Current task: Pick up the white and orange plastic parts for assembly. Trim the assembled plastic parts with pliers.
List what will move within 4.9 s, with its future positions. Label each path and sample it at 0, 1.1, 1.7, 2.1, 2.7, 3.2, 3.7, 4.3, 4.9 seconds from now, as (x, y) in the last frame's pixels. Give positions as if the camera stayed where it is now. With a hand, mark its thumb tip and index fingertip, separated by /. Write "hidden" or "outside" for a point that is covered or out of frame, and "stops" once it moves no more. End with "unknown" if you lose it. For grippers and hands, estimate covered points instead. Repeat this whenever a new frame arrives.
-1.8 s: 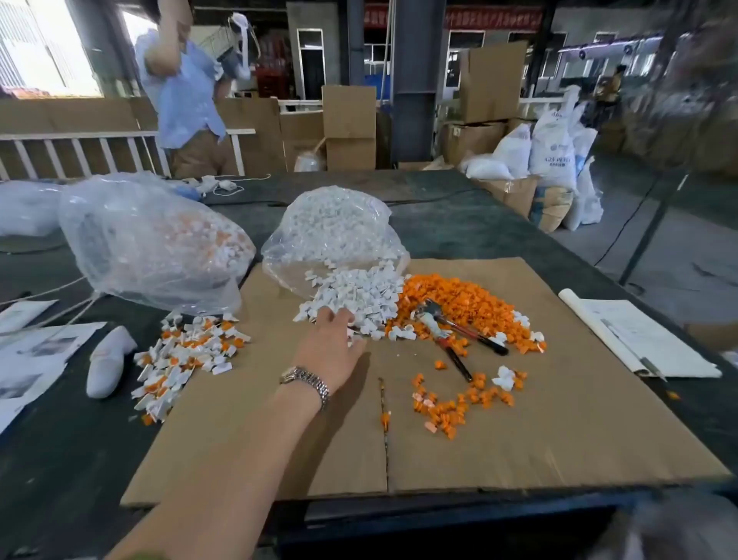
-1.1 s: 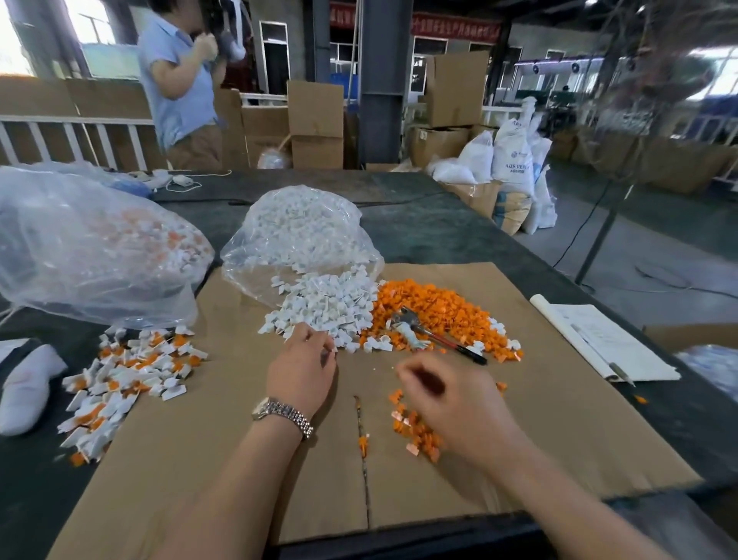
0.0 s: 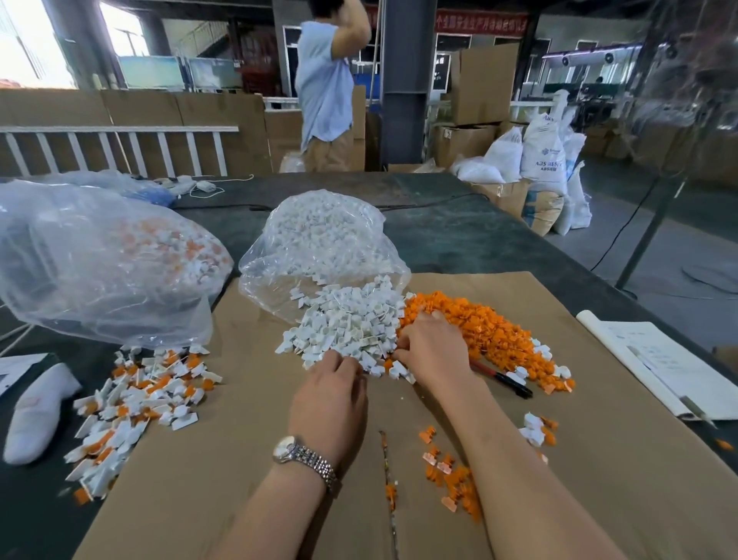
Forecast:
pliers with red and black handles: (477, 367) (477, 367) (477, 367) (477, 367) (477, 367) (477, 367) (477, 367) (455, 353) (394, 357)
small white plastic part: hidden (355, 339) (358, 337) (361, 337) (359, 337) (363, 341) (358, 345) (352, 339) (342, 328)
small orange plastic part: hidden (369, 335) (366, 334) (370, 333) (368, 333) (371, 337) (363, 343) (357, 337) (347, 325)
left hand: (361, 368)/(356, 370) (354, 349)/(361, 334) (358, 344)/(366, 329) (363, 343)/(368, 329) (360, 343)/(366, 328) (360, 338)/(365, 337) (363, 348)/(357, 350) (355, 340)/(352, 339) (347, 326)/(340, 327)
right hand: (392, 347)/(400, 341) (373, 331)/(370, 331) (370, 332)/(367, 332) (374, 323)/(374, 336) (372, 341)/(367, 325) (375, 345)/(368, 332) (382, 342)/(373, 325) (437, 359)/(464, 365) (380, 360)/(383, 378)

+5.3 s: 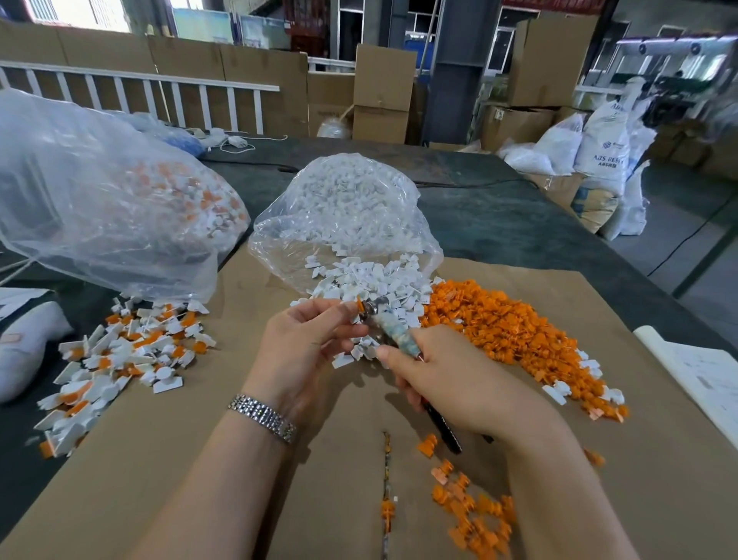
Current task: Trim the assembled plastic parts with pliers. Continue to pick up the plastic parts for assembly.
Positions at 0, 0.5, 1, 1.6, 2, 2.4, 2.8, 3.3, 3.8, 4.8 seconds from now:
pliers with red and black handles: (413, 360) (402, 359) (403, 371) (469, 323) (514, 346) (530, 357) stops
small white plastic part: (353, 308) (352, 308) (354, 318) (364, 317) (279, 317) (278, 322) stops
small orange plastic part: (359, 306) (358, 306) (359, 315) (370, 316) (286, 318) (283, 325) (280, 334) stops
left hand: (359, 309)/(354, 309) (356, 310)/(351, 309) (359, 322)/(357, 324) (357, 314)/(358, 318) (270, 311)/(275, 309) (336, 321)/(340, 323) (353, 354)/(350, 354) (380, 353)/(375, 350) (378, 333)/(372, 335) (385, 344)/(378, 319)
right hand: (374, 346)/(399, 380) (374, 343)/(384, 373) (364, 343)/(392, 375) (442, 305)/(454, 323) (458, 338)/(499, 329) (449, 340)/(458, 333) (442, 347)/(442, 338) (430, 325)/(425, 321) (406, 319)/(402, 316) (398, 323)/(392, 325)

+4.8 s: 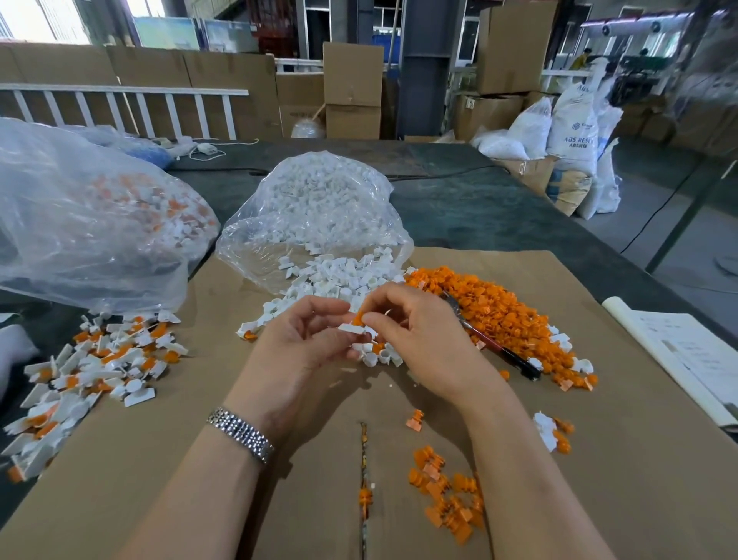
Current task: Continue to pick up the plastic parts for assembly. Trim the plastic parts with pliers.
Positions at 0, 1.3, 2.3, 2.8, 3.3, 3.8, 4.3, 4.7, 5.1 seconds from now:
pliers with red and black handles: (476, 334) (476, 334) (476, 334) (460, 340) (459, 326) (376, 347) (368, 348) (366, 352) (432, 309)
small white plastic part: (353, 329) (345, 312) (347, 320) (337, 315) (326, 305) (322, 298) (324, 303) (322, 308) (300, 306)
small orange plastic part: (359, 319) (356, 311) (355, 319) (344, 314) (332, 303) (328, 294) (330, 299) (328, 306) (308, 304)
left hand: (354, 335)/(347, 312) (347, 324)/(349, 313) (354, 325)/(347, 322) (344, 318)/(340, 318) (331, 302)/(328, 304) (326, 298)/(324, 299) (329, 302)/(324, 305) (325, 311)/(323, 314) (292, 305)/(298, 313)
right hand: (366, 314)/(360, 317) (358, 320)/(353, 300) (356, 328)/(355, 312) (442, 336)/(487, 327) (451, 323)/(472, 328) (356, 343)/(376, 367) (338, 334)/(361, 366) (335, 338)/(360, 362) (404, 292)/(422, 319)

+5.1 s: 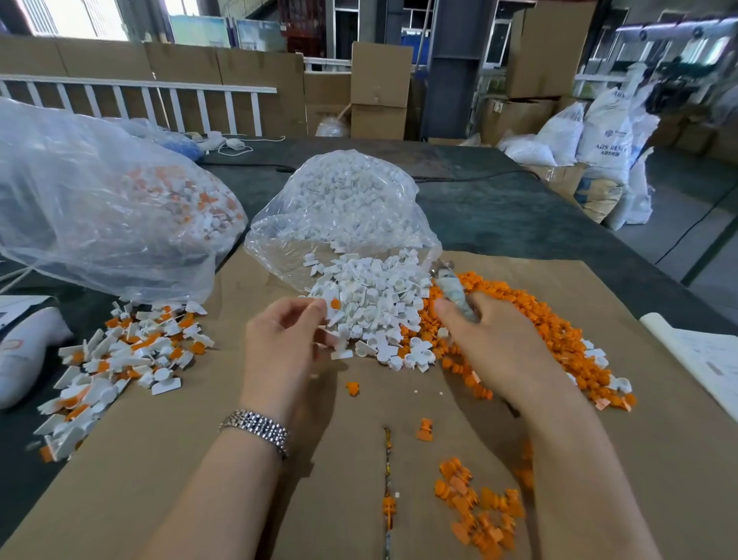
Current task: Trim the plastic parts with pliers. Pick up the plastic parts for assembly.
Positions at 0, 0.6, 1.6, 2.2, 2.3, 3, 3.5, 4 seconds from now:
pliers with red and black handles: (468, 316) (510, 340) (516, 349) stops
small white plastic part: hidden hidden (365, 319) (382, 317) (382, 316) (373, 318) (373, 319) (367, 318)
small orange plastic part: hidden hidden hidden (388, 326) (387, 326) (383, 315) (381, 318) (374, 317)
left hand: (320, 303)/(325, 312) (354, 332)/(349, 325) (370, 330)/(373, 322) (378, 316)/(387, 324) (379, 321)/(387, 324) (379, 328)/(377, 325) (381, 327)/(374, 329) (377, 323)/(367, 325)
right hand: (435, 297)/(452, 325) (462, 333)/(504, 324) (412, 317)/(425, 317) (391, 323)/(394, 323) (391, 322)/(392, 319) (381, 324)/(379, 304) (376, 329)/(378, 312) (398, 297)/(413, 289)

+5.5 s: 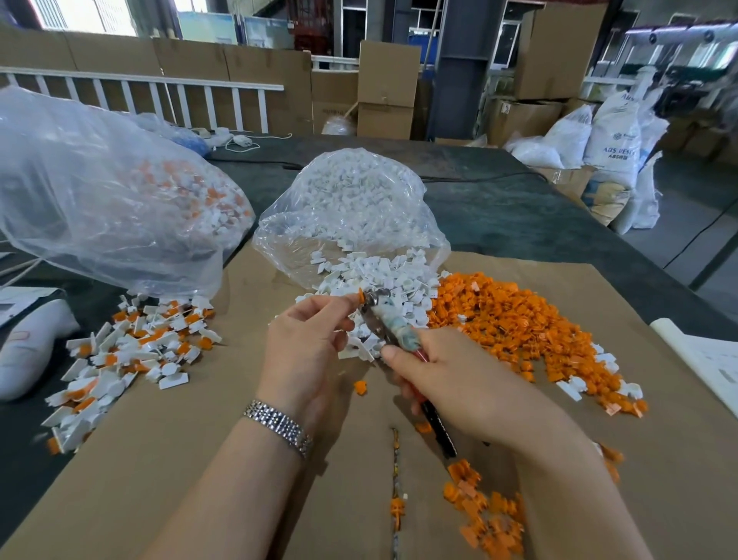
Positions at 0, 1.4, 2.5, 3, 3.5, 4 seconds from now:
pliers with red and black handles: (413, 356) (532, 343) (536, 350) stops
left hand: (359, 301)/(355, 307) (363, 346)/(378, 337) (380, 329)/(374, 331) (389, 323)/(386, 333) (388, 318)/(391, 325) (383, 315)/(391, 320)
right hand: (380, 343)/(400, 375) (478, 333)/(521, 326) (430, 307)/(421, 307) (403, 305)/(406, 314) (392, 308)/(403, 324) (396, 325)/(390, 301)

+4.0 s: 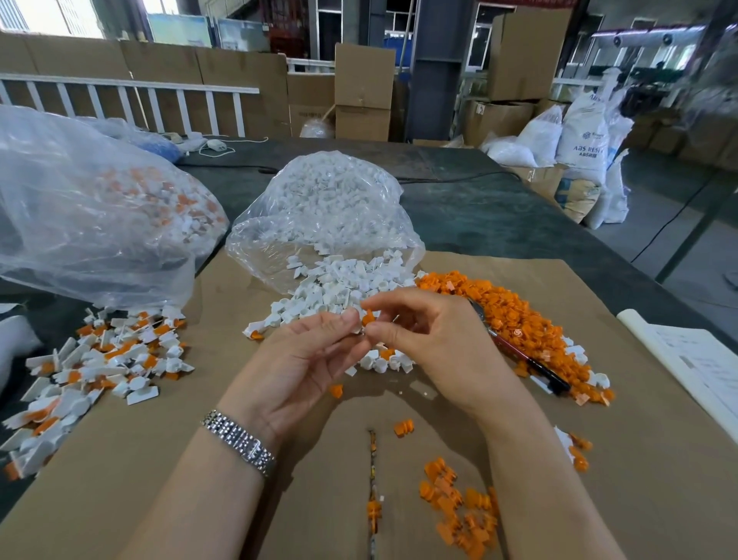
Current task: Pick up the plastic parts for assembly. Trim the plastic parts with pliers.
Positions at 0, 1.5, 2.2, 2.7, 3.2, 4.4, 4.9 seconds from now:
pliers with red and black handles: (505, 345) (505, 345) (505, 345) (505, 345) (482, 350) (394, 354) (393, 358)
small white plastic part: (357, 322) (353, 322) (362, 325) (363, 331) (352, 315) (337, 299) (335, 308)
small orange plastic part: (368, 319) (360, 321) (373, 321) (370, 327) (360, 316) (344, 298) (342, 305)
left hand: (355, 318)/(363, 322) (359, 326)/(350, 325) (358, 323)/(362, 323) (366, 329)/(360, 348) (356, 320)/(350, 342) (343, 302)/(339, 315) (340, 308)/(336, 324)
right hand: (368, 327)/(361, 304) (366, 332)/(359, 310) (376, 316)/(374, 313) (374, 323)/(372, 321) (463, 342)/(493, 342) (368, 347)/(373, 366) (350, 342)/(376, 379)

